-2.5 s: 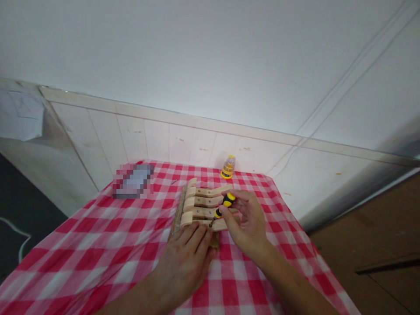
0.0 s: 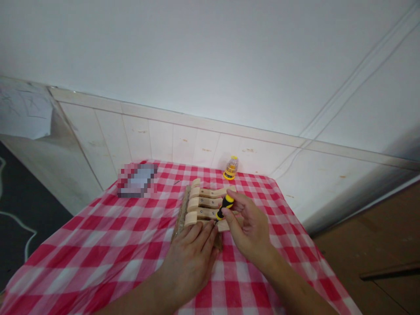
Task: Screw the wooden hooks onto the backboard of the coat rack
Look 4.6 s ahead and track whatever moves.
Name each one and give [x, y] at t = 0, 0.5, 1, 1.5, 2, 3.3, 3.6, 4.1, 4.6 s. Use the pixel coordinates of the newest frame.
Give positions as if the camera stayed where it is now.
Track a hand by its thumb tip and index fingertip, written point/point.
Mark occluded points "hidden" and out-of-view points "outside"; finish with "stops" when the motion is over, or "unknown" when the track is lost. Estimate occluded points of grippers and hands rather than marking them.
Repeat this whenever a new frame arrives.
right hand: [226, 208]/[225, 191] [223, 207]/[229, 195] [224, 206]/[227, 191] [222, 207]/[229, 195] [226, 209]/[228, 192] [222, 208]/[224, 195] [222, 209]/[225, 195] [226, 210]/[223, 195] [231, 198]/[233, 184]

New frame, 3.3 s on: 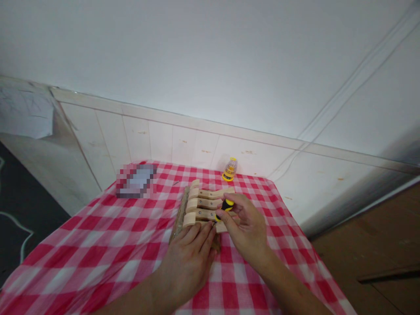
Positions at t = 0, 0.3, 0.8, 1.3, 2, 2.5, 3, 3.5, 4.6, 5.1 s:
yellow and black screwdriver: [224, 209] [225, 209] [225, 210] [229, 203] [255, 190] [239, 208] [245, 204] hidden [241, 197] [241, 197]
small metal screw: [177, 183] [177, 183] [177, 183] [177, 183] hidden hidden hidden [184, 163] [191, 209] [154, 297]
left hand: [214, 244]/[218, 229] [214, 244]/[218, 229] [214, 244]/[218, 229] [213, 244]/[219, 231] [186, 171]/[182, 167] unknown
right hand: [221, 209]/[222, 196] [220, 209]/[224, 196] [224, 210]/[222, 195] [229, 199]/[231, 185] [256, 180]/[257, 180] [233, 195]/[233, 191] [239, 191]/[241, 191] [235, 181]/[232, 180] [231, 234]/[226, 235] unknown

